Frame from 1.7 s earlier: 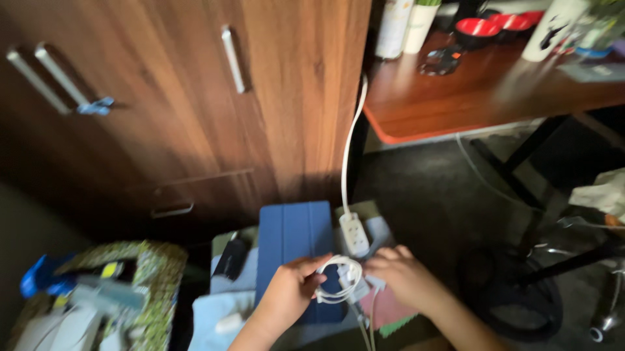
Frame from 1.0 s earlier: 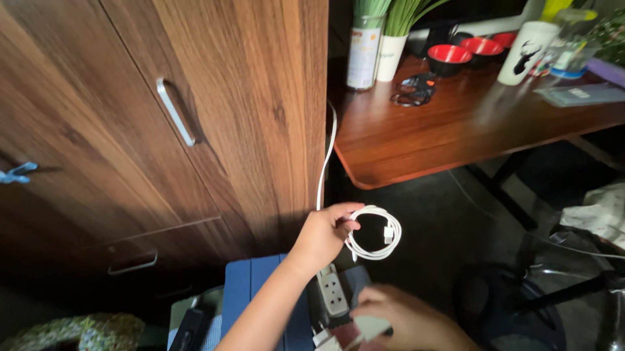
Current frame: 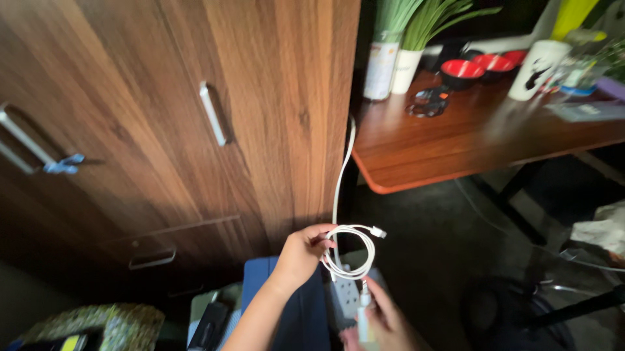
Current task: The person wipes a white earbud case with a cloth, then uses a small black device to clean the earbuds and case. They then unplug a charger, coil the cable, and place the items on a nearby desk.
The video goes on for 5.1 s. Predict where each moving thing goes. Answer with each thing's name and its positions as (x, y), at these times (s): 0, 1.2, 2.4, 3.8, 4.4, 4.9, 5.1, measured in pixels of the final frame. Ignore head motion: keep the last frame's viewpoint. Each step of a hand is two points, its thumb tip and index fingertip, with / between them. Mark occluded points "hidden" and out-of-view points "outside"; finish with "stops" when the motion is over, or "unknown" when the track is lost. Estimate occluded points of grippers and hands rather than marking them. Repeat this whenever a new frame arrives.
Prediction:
coiled white cable: (349, 252) (374, 172) (384, 168) stops
white charger with yellow label: (364, 320) (381, 161) stops
tablet in blue cover: (288, 307) (288, 307) (292, 333) (476, 149) (450, 138) (418, 148) (418, 148)
left hand: (326, 243)/(337, 227) (360, 161)/(360, 141) (264, 317)/(268, 304) (466, 196)/(462, 190) (441, 184)/(449, 192) (373, 289)/(379, 286) outside
right hand: (364, 310)/(361, 277) (373, 161)/(388, 147) (341, 317)/(341, 292) (492, 184)/(478, 181) (468, 170)/(457, 186) (392, 245)/(383, 254) (315, 304)/(311, 311)

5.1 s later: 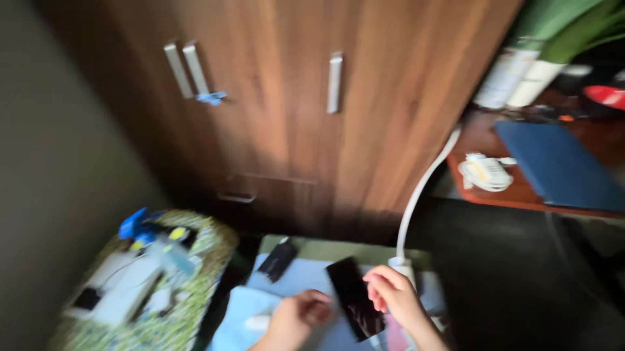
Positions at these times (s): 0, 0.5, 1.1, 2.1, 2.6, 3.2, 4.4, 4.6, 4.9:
black smartphone: (353, 297) (353, 297) (353, 297) (360, 299) (360, 322) (362, 321) (329, 300) (340, 298) (372, 280)
white earbud case: (258, 323) (278, 317) (331, 321) (325, 320) (325, 320) (325, 320) hidden hidden hidden
light blue cloth: (246, 320) (264, 327) (271, 337) (278, 327) stops
left hand: (321, 307)/(326, 304) (263, 332)/(256, 307) (275, 312)/(276, 293) outside/(367, 347) outside outside/(366, 350) (308, 339)/(319, 330) (317, 335)/(329, 326) (348, 314)/(361, 309)
right hand: (374, 276)/(368, 281) (284, 332)/(283, 309) (338, 339)/(344, 310) (382, 345)/(386, 347) outside outside (373, 262)/(372, 270) (371, 270)/(373, 264) (412, 326)/(400, 308)

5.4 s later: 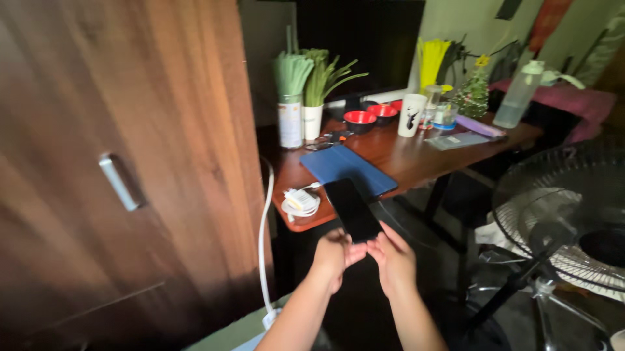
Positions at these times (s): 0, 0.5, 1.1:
black smartphone: (353, 210) (351, 190) (339, 186)
left hand: (346, 238)/(353, 232) (350, 207)/(356, 210) (344, 224)/(347, 221)
right hand: (381, 237)/(379, 225) (378, 207)/(376, 200) (364, 204)/(366, 202)

